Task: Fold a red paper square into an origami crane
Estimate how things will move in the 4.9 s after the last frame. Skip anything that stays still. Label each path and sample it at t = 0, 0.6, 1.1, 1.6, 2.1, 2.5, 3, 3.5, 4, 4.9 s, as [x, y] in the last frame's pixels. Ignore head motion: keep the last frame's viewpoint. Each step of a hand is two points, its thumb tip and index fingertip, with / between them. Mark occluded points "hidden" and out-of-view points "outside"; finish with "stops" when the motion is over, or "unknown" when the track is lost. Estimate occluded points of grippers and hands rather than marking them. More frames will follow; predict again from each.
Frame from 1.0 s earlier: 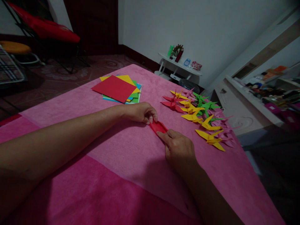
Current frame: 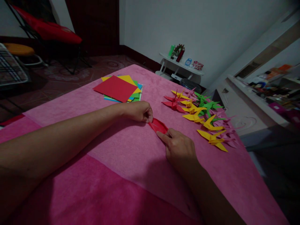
left hand: [146, 121]/[149, 124] [148, 122]/[148, 124] [146, 120]/[147, 123] [145, 120]/[148, 121] [146, 122]/[148, 123] [148, 122]/[147, 123] [147, 121]/[147, 123] [146, 121]/[149, 123] [154, 129]/[152, 131] [156, 129]/[158, 132]
right hand: [166, 139]/[158, 133] [165, 139]/[155, 130] [165, 139]/[153, 129] [164, 138]/[154, 129] [164, 138]/[154, 129] [165, 139]/[153, 129] [165, 139]/[153, 129] [165, 139]/[154, 129] [168, 136]/[158, 132] [167, 135]/[162, 134]

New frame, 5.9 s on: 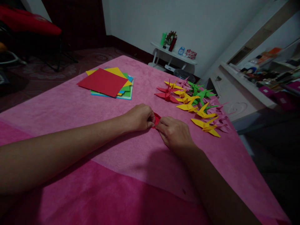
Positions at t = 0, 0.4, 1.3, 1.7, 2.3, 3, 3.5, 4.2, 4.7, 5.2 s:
partly folded red origami paper: [157, 120] [158, 121] [162, 122] [162, 121] [163, 121] [164, 121] [164, 121] [161, 118] [172, 100] [164, 102]
left hand: [151, 124]/[152, 125] [154, 125]/[152, 124] [164, 129]/[162, 130] [164, 130]/[161, 130] [164, 130]/[163, 130] [164, 129]/[169, 129] [163, 130]/[168, 129] [164, 130]/[164, 130] [164, 104]/[161, 108] [165, 105]/[161, 113]
right hand: [159, 128]/[158, 129] [182, 117]/[180, 115] [169, 127]/[172, 132] [168, 129]/[169, 131] [171, 129]/[172, 133] [174, 128]/[174, 131] [173, 129]/[174, 132] [171, 131]/[174, 133] [175, 116]/[177, 124] [163, 120]/[166, 126]

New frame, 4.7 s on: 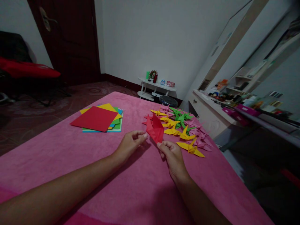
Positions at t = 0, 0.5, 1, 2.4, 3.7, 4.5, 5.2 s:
partly folded red origami paper: [155, 129] [148, 132] [144, 149] [140, 164] [145, 166] stops
left hand: [148, 134]/[147, 137] [149, 136]/[147, 142] [144, 145]/[135, 148] [131, 172]/[137, 166] [139, 172]/[133, 172] [139, 171]/[131, 170] [142, 171]/[133, 170]
right hand: [159, 143]/[161, 151] [149, 149]/[153, 154] [166, 142]/[167, 143] [145, 167]/[145, 169] [156, 171]/[154, 172] [161, 171]/[159, 171] [160, 172]/[159, 171]

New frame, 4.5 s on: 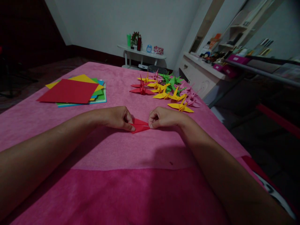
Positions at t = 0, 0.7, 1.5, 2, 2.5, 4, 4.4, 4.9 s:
partly folded red origami paper: [139, 126] [139, 126] [134, 126] [130, 126] [129, 126] [127, 126] stops
left hand: [133, 131]/[125, 131] [136, 131]/[127, 131] [130, 129]/[130, 133] [121, 129]/[126, 132] [119, 130]/[126, 130] [119, 126]/[120, 127] [119, 127]/[119, 127] [113, 126]/[117, 128]
right hand: [154, 127]/[153, 129] [154, 128]/[153, 128] [139, 130]/[136, 129] [136, 132]/[137, 130] [137, 132]/[136, 131] [136, 132]/[133, 133] stops

